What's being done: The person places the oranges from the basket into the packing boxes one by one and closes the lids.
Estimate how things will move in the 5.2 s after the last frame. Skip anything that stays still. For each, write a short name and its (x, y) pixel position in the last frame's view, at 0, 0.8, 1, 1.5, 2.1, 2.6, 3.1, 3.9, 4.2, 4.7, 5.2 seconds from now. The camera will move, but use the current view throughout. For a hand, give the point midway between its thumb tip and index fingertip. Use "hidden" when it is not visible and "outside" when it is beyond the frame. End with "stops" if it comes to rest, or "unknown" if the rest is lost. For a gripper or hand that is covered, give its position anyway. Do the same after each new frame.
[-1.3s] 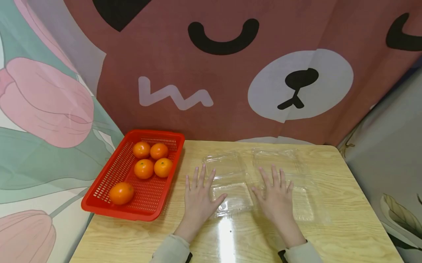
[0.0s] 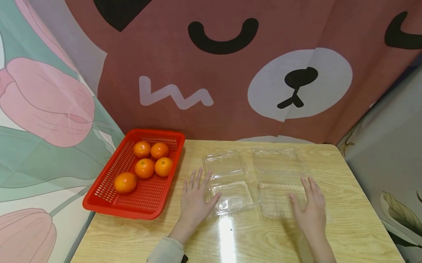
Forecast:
left hand: (217, 182) (212, 185) (211, 186) (208, 191) (208, 197) (196, 193) (173, 184) (140, 172) (134, 174) (133, 178) unknown
right hand: (299, 186) (325, 191) (330, 193) (335, 200) (328, 206) (330, 210) stops

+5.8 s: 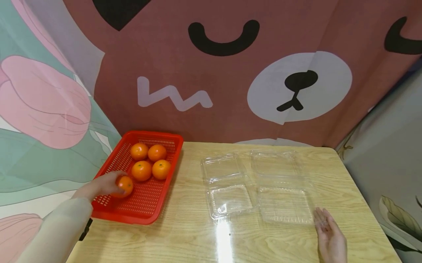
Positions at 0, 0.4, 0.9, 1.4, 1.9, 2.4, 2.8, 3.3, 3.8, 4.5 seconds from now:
orange: (122, 186) (125, 186) (127, 182) (139, 176) (155, 174) (175, 176) (193, 180) (213, 189) (228, 200) (252, 200)
left hand: (127, 185) (130, 184) (133, 180) (145, 175) (160, 172) (180, 174) (199, 179) (218, 189) (234, 200) (258, 200)

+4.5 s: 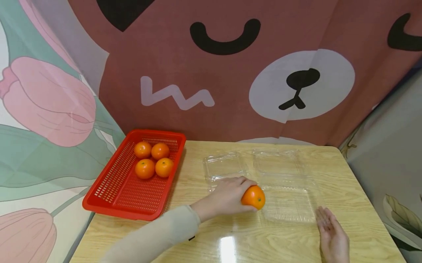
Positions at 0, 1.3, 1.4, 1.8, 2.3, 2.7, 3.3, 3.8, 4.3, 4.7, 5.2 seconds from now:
orange: (253, 198) (280, 202) (279, 201) (277, 196) (276, 193) stops
left hand: (259, 198) (286, 202) (284, 202) (282, 197) (281, 193) (281, 192) (277, 188) (268, 186) (246, 178) (227, 171) (205, 168)

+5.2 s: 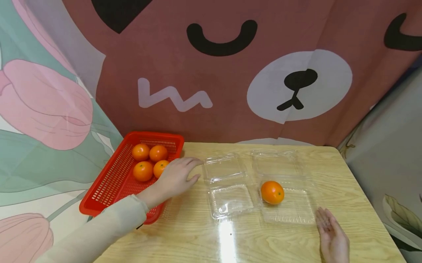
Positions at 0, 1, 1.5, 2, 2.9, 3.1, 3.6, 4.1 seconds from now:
left hand: (203, 170) (170, 155) (169, 157) (169, 162) (169, 169) (169, 169) (167, 167) (166, 163)

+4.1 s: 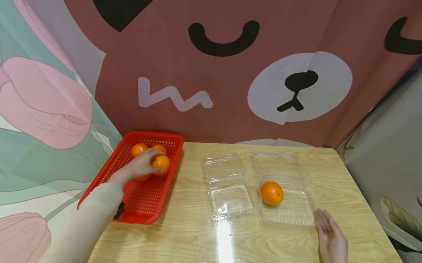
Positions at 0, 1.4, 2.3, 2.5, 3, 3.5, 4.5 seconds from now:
orange: (160, 164) (182, 163) (204, 174) (209, 177) (221, 183) (235, 188) (263, 199)
left hand: (166, 162) (187, 163) (210, 175) (215, 179) (227, 185) (241, 191) (270, 202)

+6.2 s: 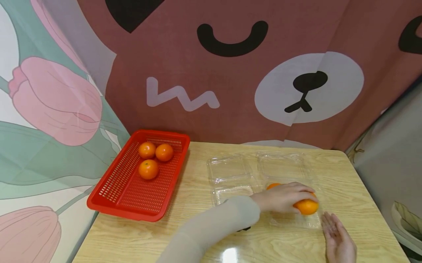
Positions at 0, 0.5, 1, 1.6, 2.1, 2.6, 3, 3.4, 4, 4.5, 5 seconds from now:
left hand: (311, 209) (312, 206) (313, 206) (312, 205) (314, 204) (317, 205) (318, 204) (319, 205) (301, 196) (282, 195) (259, 189)

